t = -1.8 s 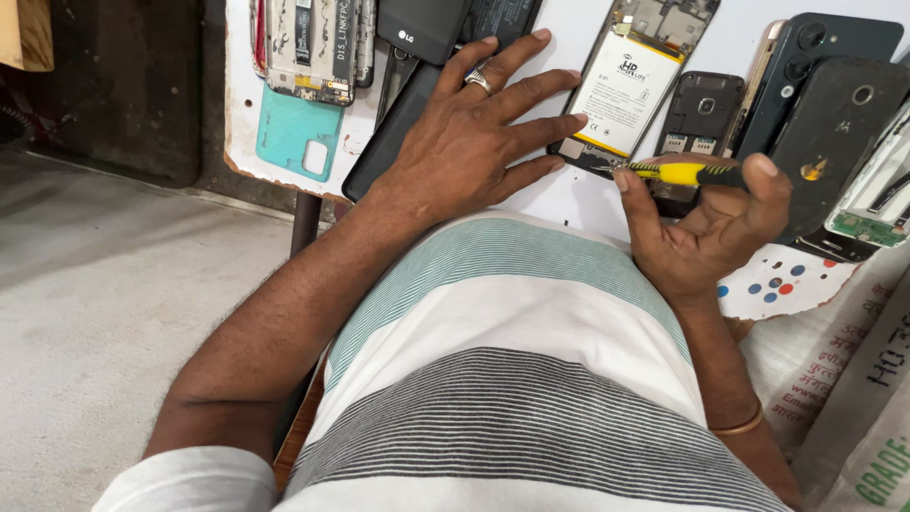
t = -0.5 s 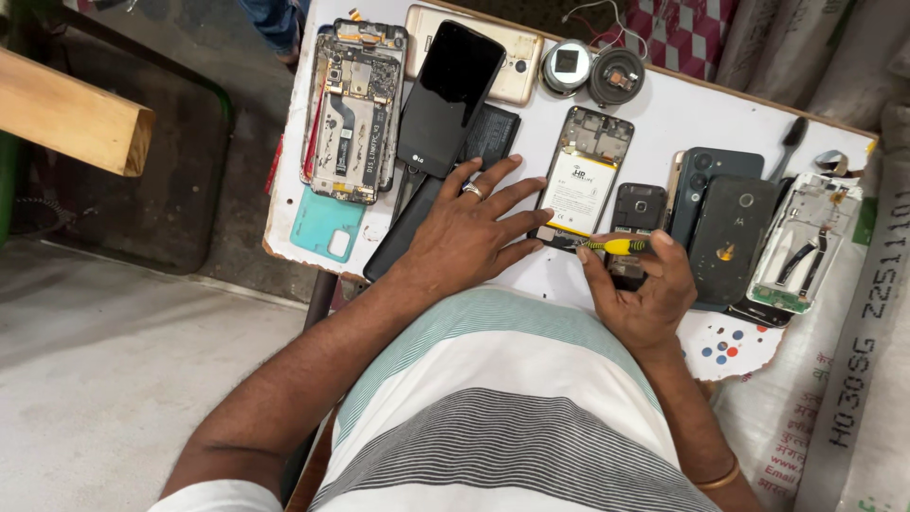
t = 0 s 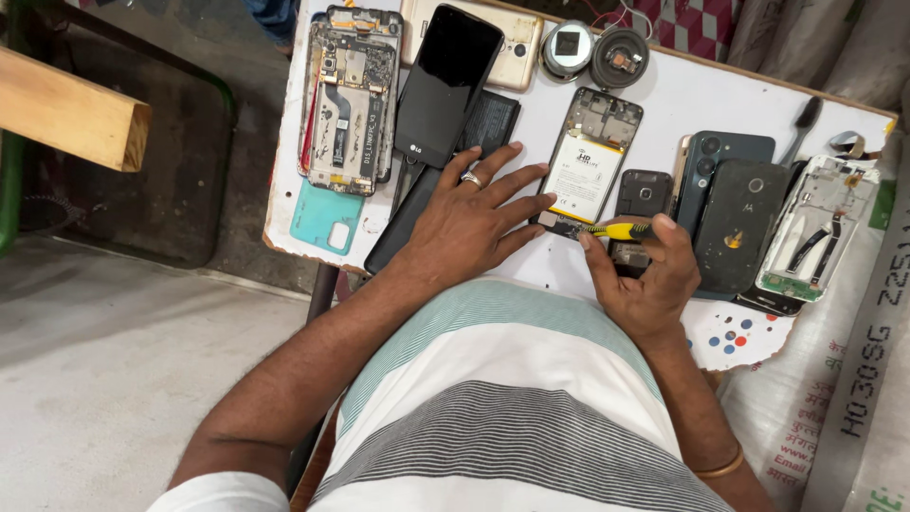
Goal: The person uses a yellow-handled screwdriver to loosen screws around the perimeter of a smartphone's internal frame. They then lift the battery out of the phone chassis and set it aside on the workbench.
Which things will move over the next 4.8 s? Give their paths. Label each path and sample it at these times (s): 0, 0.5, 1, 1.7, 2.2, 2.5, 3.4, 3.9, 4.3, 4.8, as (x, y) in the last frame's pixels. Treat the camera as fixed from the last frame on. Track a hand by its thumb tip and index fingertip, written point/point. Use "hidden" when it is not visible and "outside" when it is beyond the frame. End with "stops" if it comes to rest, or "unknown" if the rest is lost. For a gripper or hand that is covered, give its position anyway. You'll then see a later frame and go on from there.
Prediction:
yellow and black screwdriver: (619, 230) (622, 229) (654, 227) (639, 222) (633, 227) (630, 228) (619, 233) (628, 230) (675, 223) (682, 221)
right hand: (588, 238)/(657, 217) (590, 237)/(664, 206) (614, 236)/(712, 213) (602, 231)/(687, 208) (600, 237)/(674, 219) (597, 235)/(670, 217) (592, 242)/(659, 224) (602, 241)/(669, 218) (636, 238)/(755, 220) (640, 240)/(764, 216)

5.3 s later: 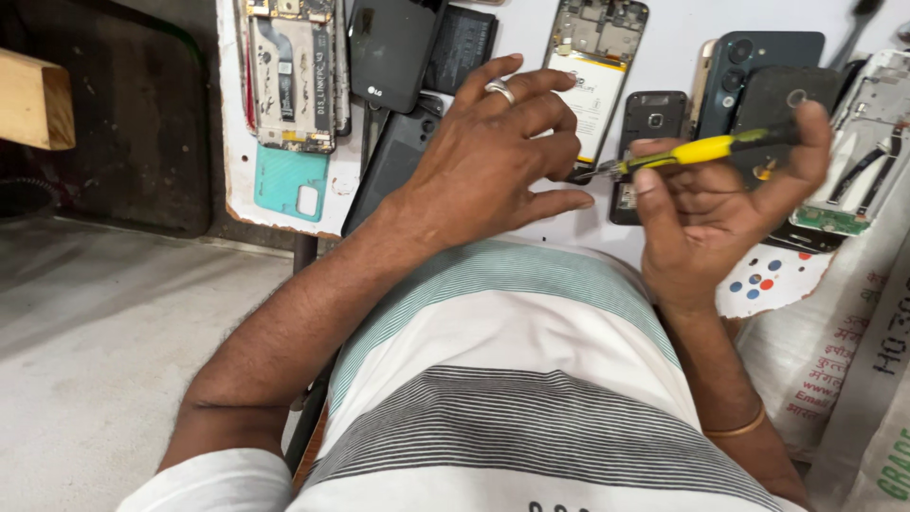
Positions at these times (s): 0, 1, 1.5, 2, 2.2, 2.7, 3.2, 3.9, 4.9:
yellow and black screwdriver: (697, 151) (628, 154) (584, 174) (572, 181) (577, 171) (581, 177) (586, 168) (567, 185) (601, 160)
left hand: (576, 200)/(556, 169) (515, 175)/(518, 150) (518, 175)/(515, 151) (515, 175)/(512, 154) (513, 176)/(510, 152) (511, 174)/(511, 151) (509, 175)/(509, 151) (515, 175)/(518, 147) (517, 175)/(520, 149)
right hand: (648, 178)/(789, 138) (596, 175)/(694, 130) (556, 182)/(614, 157) (550, 182)/(600, 161) (553, 178)/(606, 157) (565, 182)/(613, 156) (553, 173)/(616, 148) (540, 181)/(577, 171) (564, 175)/(639, 136)

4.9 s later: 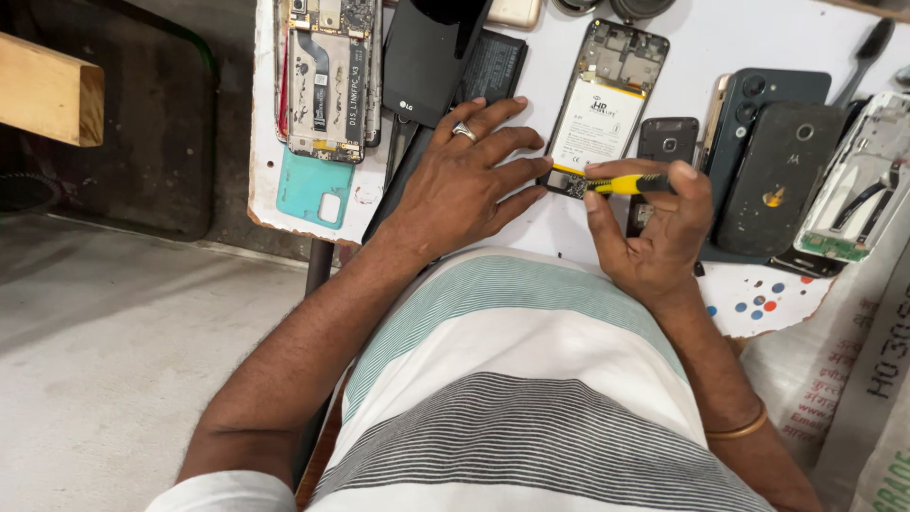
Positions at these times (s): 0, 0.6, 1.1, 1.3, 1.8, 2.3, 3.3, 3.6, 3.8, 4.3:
yellow and black screwdriver: (626, 183) (588, 191) (670, 167) (680, 167) (718, 164) (740, 169) (724, 177) (750, 159) stops
open smartphone chassis: (604, 111) (604, 111) (604, 111) (604, 111) (604, 111) (604, 111) (604, 111) (604, 111) (604, 111) (594, 127)
left hand: (539, 193)/(542, 169) (534, 194)/(538, 170) (534, 192)/(537, 170) (534, 192)/(538, 169) (564, 228)/(564, 183) (605, 217)/(588, 198) (583, 168)/(592, 93) (605, 103)/(617, 35) (595, 77)/(609, 15) (606, 95)/(595, 26)
right hand: (586, 196)/(667, 163) (580, 193)/(655, 163) (643, 181)/(781, 148) (649, 188)/(785, 158) (665, 187)/(817, 150) (658, 198)/(812, 159) (656, 190)/(684, 142) (587, 212)/(619, 164) (582, 195)/(591, 178) (596, 214)/(592, 204)

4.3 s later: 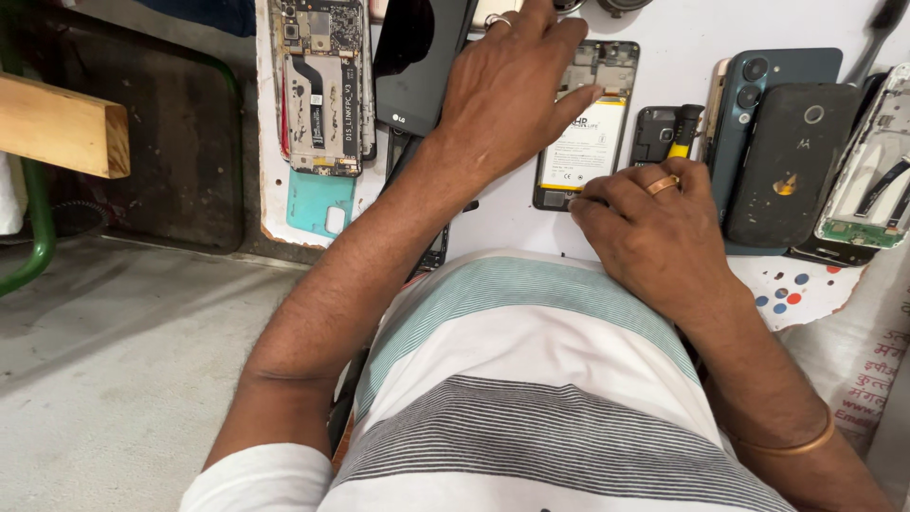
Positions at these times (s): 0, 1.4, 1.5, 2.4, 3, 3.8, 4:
open smartphone chassis: (586, 127) (548, 182) (548, 180) (546, 170) (573, 179) (497, 133) (490, 131)
white battery with yellow edges: (583, 142) (551, 185) (551, 183) (559, 190) (577, 207) (507, 154) (502, 150)
small black speaker cover plate: (563, 199) (565, 246) (566, 246) (577, 260) (596, 258) (618, 255) (593, 234)
left hand: (590, 96)/(571, 27) (534, 112)/(576, 118) (530, 110)/(577, 105) (551, 146)/(570, 99) (591, 183)/(607, 175) (440, 112)/(531, 63) (411, 114)/(528, 81)
right hand: (585, 218)/(581, 209) (567, 271)/(611, 238) (570, 269)/(615, 235) (559, 292)/(589, 263) (542, 297)/(585, 273) (580, 255)/(614, 254) (569, 230)/(595, 228)

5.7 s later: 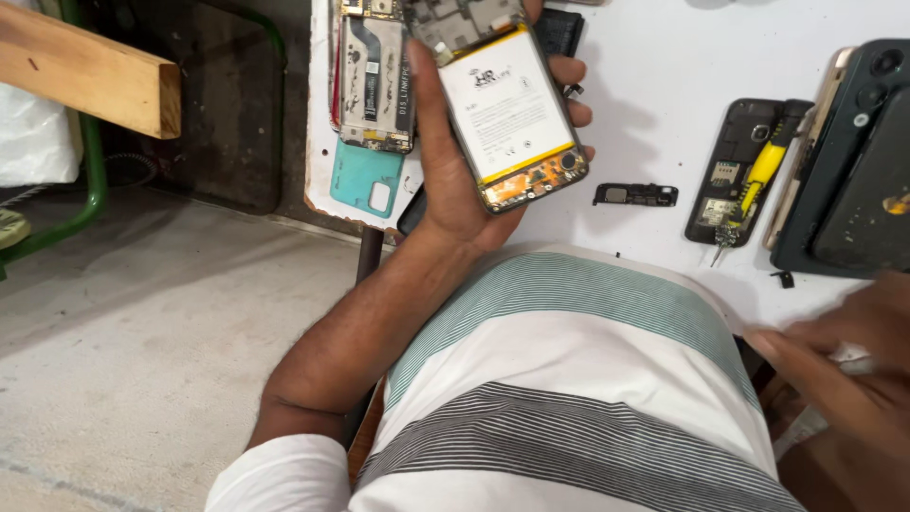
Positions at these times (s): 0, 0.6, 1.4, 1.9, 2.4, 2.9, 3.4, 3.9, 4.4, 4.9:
yellow and black screwdriver: (762, 171) (762, 171) (762, 171) (762, 171) (762, 171) (905, 223) (813, 252) (774, 298) (795, 241) (800, 246)
open smartphone chassis: (498, 88) (559, 109) (603, 115) (636, 233) (571, 186) (607, 190) (617, 203) (599, 194) (598, 195) (603, 206)
white battery with yellow edges: (506, 105) (565, 127) (615, 132) (649, 239) (579, 189) (607, 194) (612, 212) (596, 201) (595, 199) (602, 213)
left hand: (408, 64)/(535, 19) (488, 67)/(603, 43) (584, 125)/(622, 136) (587, 257)/(670, 199) (567, 196)/(602, 165) (584, 206)/(605, 147) (595, 216)/(639, 164) (579, 198)/(625, 159) (580, 202)/(622, 160) (602, 224)/(626, 170)
right hand: (748, 289)/(776, 267) (626, 218)/(621, 212) (699, 186)/(693, 177) (717, 222)/(699, 190) (743, 175)/(815, 123) (860, 225)/outside (758, 239)/(813, 220) (718, 284)/(813, 285) (747, 226)/(816, 216) (732, 223)/(797, 214)

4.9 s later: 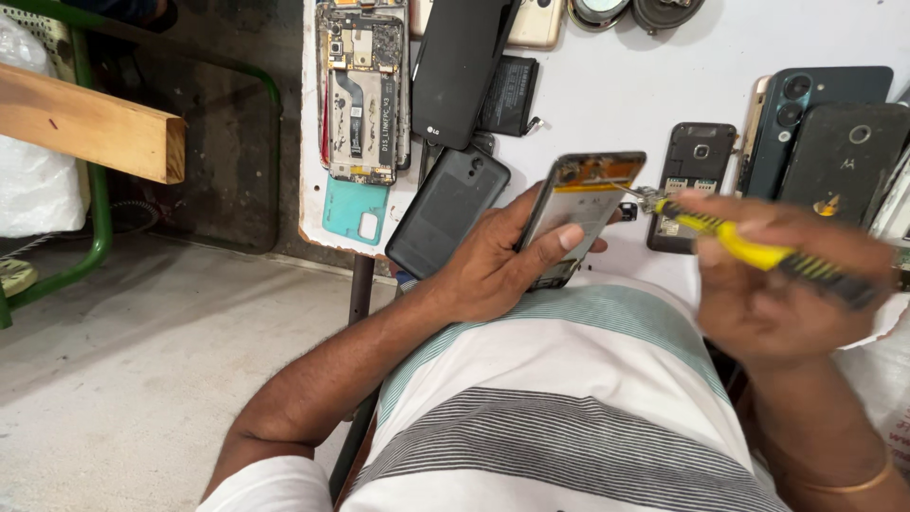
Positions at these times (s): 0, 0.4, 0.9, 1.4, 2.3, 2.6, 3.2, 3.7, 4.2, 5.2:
yellow and black screwdriver: (739, 242) (763, 170) (695, 204) (798, 201) (741, 348) (729, 350) (739, 336) (728, 276) (728, 265) (798, 261)
open smartphone chassis: (579, 218) (585, 216) (548, 165) (561, 166) (607, 149) (592, 148) stops
white battery with yellow edges: (576, 223) (604, 244) (593, 214) (728, 166) (670, 250) (656, 264) (670, 279) (668, 233) (660, 214) (728, 190)
left hand: (575, 233)/(596, 183) (585, 252)/(595, 204) (566, 194)/(564, 156) (515, 130)/(584, 123) (614, 202)/(645, 112) (627, 257)/(659, 147) (635, 267)/(658, 194) (630, 239)/(638, 207) (624, 212)/(621, 212) (501, 144)/(513, 56)
right hand: (687, 226)/(741, 214) (725, 184)/(746, 159) (651, 216)/(656, 183) (756, 189)/(767, 175) (693, 280)/(692, 286) (670, 297)/(690, 295) (682, 279)/(710, 285) (676, 241)/(678, 243) (686, 239)/(658, 226) (712, 232)/(696, 216)

